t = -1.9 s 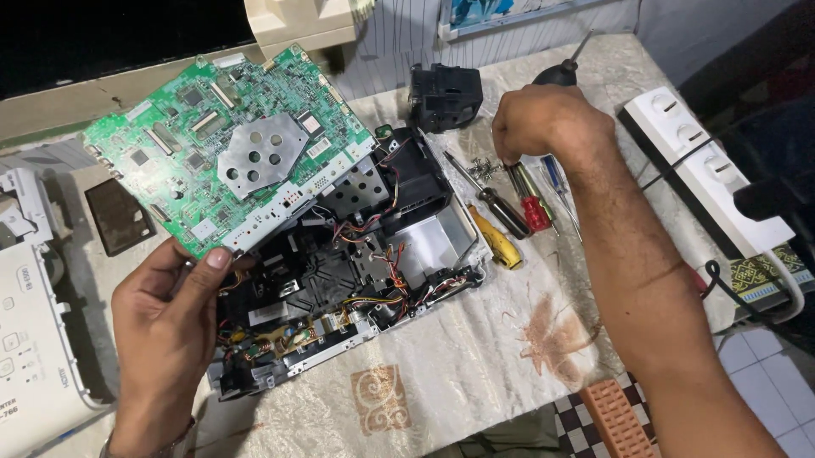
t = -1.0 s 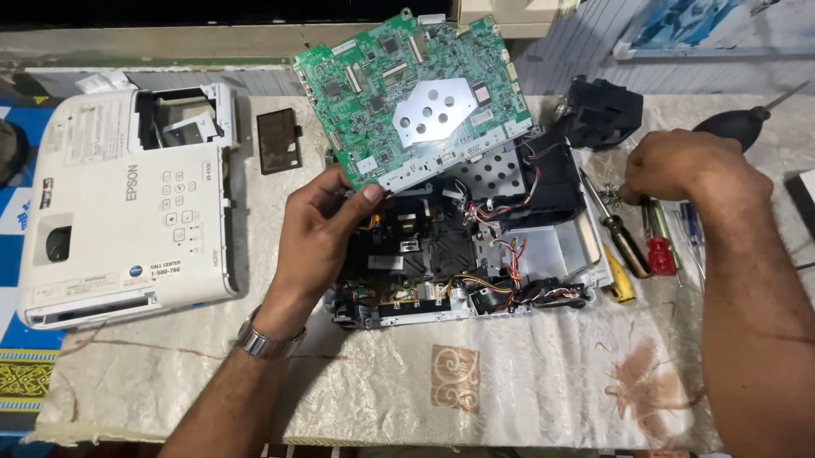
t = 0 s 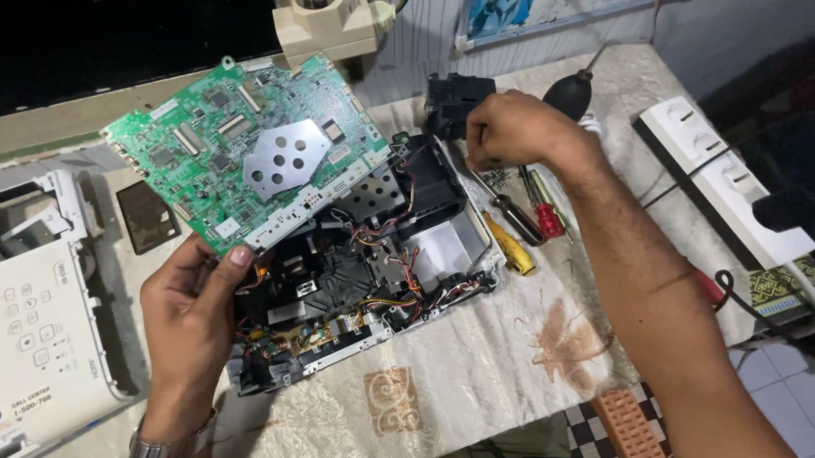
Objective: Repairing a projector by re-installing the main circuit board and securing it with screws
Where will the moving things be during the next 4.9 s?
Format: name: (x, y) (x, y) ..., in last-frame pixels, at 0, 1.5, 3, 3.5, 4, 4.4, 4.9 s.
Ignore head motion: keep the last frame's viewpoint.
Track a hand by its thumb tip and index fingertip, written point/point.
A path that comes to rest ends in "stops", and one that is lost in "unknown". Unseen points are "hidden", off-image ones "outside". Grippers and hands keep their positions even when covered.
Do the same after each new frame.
yellow-handled screwdriver: (502, 237) (474, 177) (468, 190) (472, 188) (469, 187) (464, 184) (491, 170)
right hand: (476, 162)/(475, 160) (464, 109)/(478, 95) (449, 75)/(455, 70) (458, 65)/(459, 65) (451, 84)/(457, 62) (456, 146)/(451, 139) (494, 107)/(465, 87)

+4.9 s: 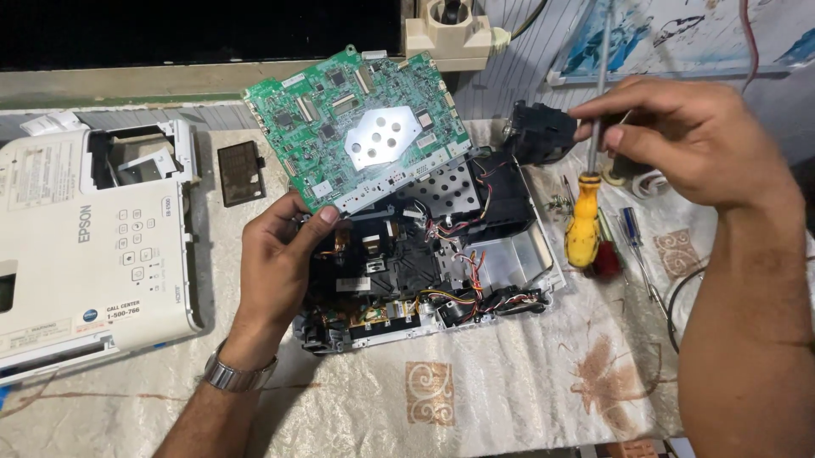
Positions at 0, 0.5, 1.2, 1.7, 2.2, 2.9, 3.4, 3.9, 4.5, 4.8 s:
green circuit board: (358, 131) (356, 132) (364, 136) (367, 137) (365, 137) (367, 143) stops
yellow-handled screwdriver: (588, 191) (665, 163) (629, 83) (619, 84) (613, 95) (594, 101) (582, 90) (596, 87) (609, 108) (590, 80)
right hand: (600, 136)/(576, 114) (586, 114)/(580, 85) (531, 112)/(514, 119) (525, 113)/(511, 125) (519, 122)/(501, 126) (509, 131)/(500, 140) (493, 124)/(500, 121) (507, 119)/(497, 121) (486, 123)/(508, 115) (507, 118)/(498, 114)

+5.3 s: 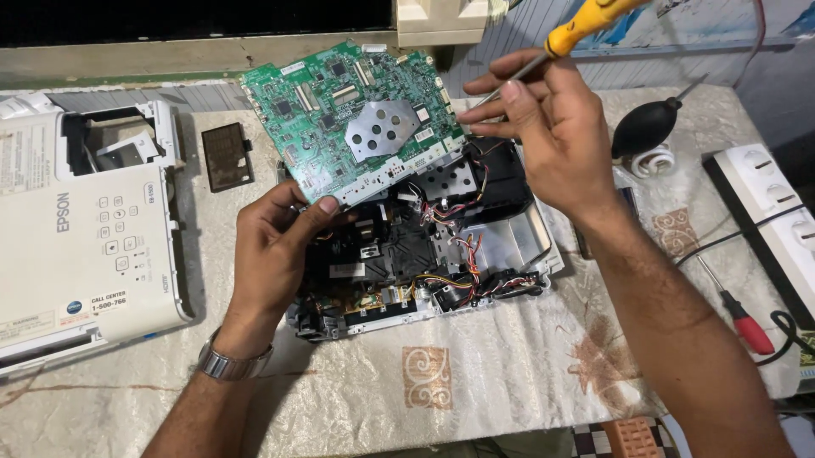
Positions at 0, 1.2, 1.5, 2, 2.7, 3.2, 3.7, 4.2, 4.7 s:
green circuit board: (354, 123) (355, 124) (356, 124) (354, 115) (387, 140) stops
yellow-handled screwdriver: (569, 33) (598, 54) (580, 42) (682, 6) (616, 70) (625, 72) (619, 71) (624, 71) (613, 78)
left hand: (333, 203)/(329, 212) (334, 202)/(335, 204) (334, 203)/(335, 206) (325, 200)/(309, 214) (340, 220)/(344, 213) stops
right hand: (505, 87)/(497, 76) (490, 91)/(502, 100) (494, 93)/(492, 87) (566, 48)/(593, 35) (596, 121)/(596, 115) (603, 123)/(604, 118) (596, 112)/(592, 121) (603, 112)/(600, 118) (600, 121)/(594, 122)

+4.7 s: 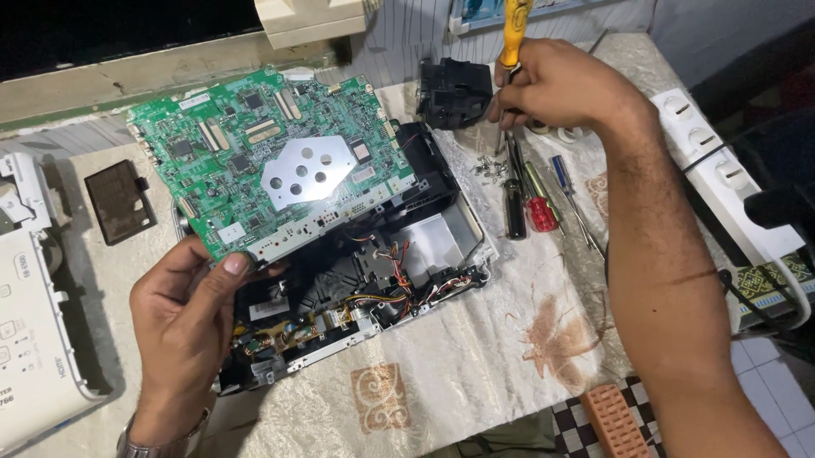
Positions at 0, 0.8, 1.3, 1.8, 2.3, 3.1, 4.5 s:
green circuit board: (273, 162) (272, 182) (270, 216) (272, 212) (254, 223) (254, 226) (234, 241)
yellow-handled screwdriver: (511, 48) (499, 45) (357, 92) (309, 100) (296, 103) (304, 108) (232, 93)
left hand: (238, 262)/(242, 254) (241, 254)/(232, 274) (253, 268)/(224, 307) (226, 256)/(196, 317) (201, 261)/(193, 266) (243, 270)/(237, 257) (151, 271)/(177, 269)
right hand: (507, 96)/(501, 98) (428, 98)/(446, 74) (296, 174)/(312, 154) (260, 183)/(275, 167) (251, 183)/(264, 170) (252, 180)/(271, 161) (202, 195)/(213, 176)

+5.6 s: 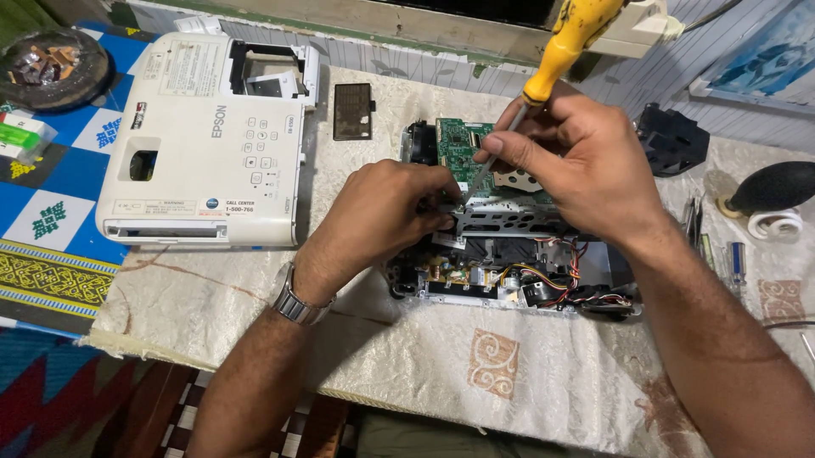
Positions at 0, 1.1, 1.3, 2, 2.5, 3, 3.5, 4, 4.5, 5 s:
green circuit board: (497, 174) (493, 182) (492, 182) (492, 184) (491, 184) (486, 184) (460, 155) (503, 173) (545, 171) (545, 171)
yellow-handled screwdriver: (548, 73) (515, 69) (504, 62) (542, 64) (541, 71) (536, 69) (513, 68) (584, 49) (766, 184) (730, 210)
left hand: (444, 224)/(457, 196) (451, 221)/(461, 203) (449, 218)/(459, 203) (455, 218)/(464, 199) (454, 219)/(461, 203) (452, 218)/(458, 203) (450, 218)/(457, 203) (452, 219)/(460, 201) (442, 153)/(433, 153) (443, 150)/(431, 165)
right hand: (490, 143)/(495, 140) (456, 152)/(492, 144) (476, 146)/(468, 126) (465, 158)/(503, 158) (472, 152)/(503, 153) (468, 158)/(489, 151) (466, 163)/(465, 156) (536, 149)/(555, 140) (744, 242)/(753, 266) (729, 261)/(732, 273)

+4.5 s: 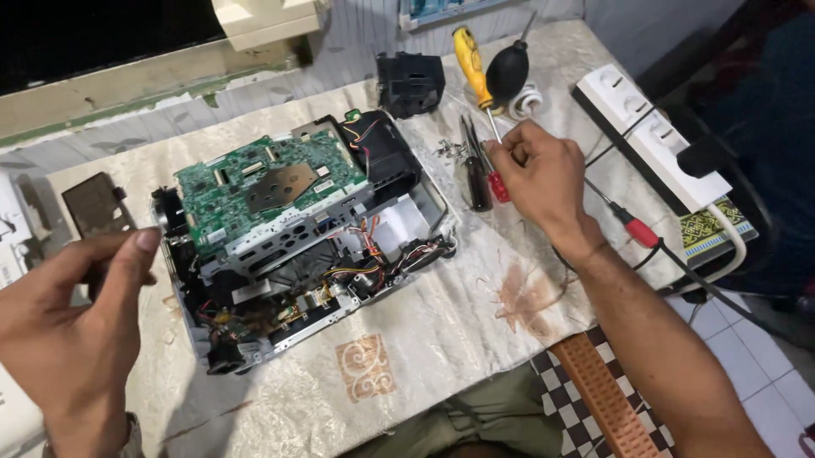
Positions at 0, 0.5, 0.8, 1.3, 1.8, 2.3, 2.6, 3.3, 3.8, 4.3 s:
yellow-handled screwdriver: (479, 87) (485, 115) stops
black-handled screwdriver: (475, 172) (475, 172) (475, 172) (472, 168) (477, 168) (500, 143) (501, 146) (507, 135) (479, 192) (379, 298)
left hand: (149, 229)/(144, 233) (161, 221)/(163, 240) (177, 222)/(176, 243) (196, 230)/(200, 246) (210, 229)/(210, 244) (366, 189)/(378, 204) (450, 132)/(460, 127) (457, 132)/(458, 126) (325, 149)/(314, 124) (281, 210)/(289, 199)
right hand: (490, 143)/(507, 158) (504, 158)/(514, 164) (509, 154)/(513, 155) (466, 184)/(486, 171) (468, 183)/(494, 171) (496, 154)/(513, 154) (500, 158)/(515, 154) (506, 143)/(515, 148) (472, 227)/(451, 176) (370, 322)/(333, 280)

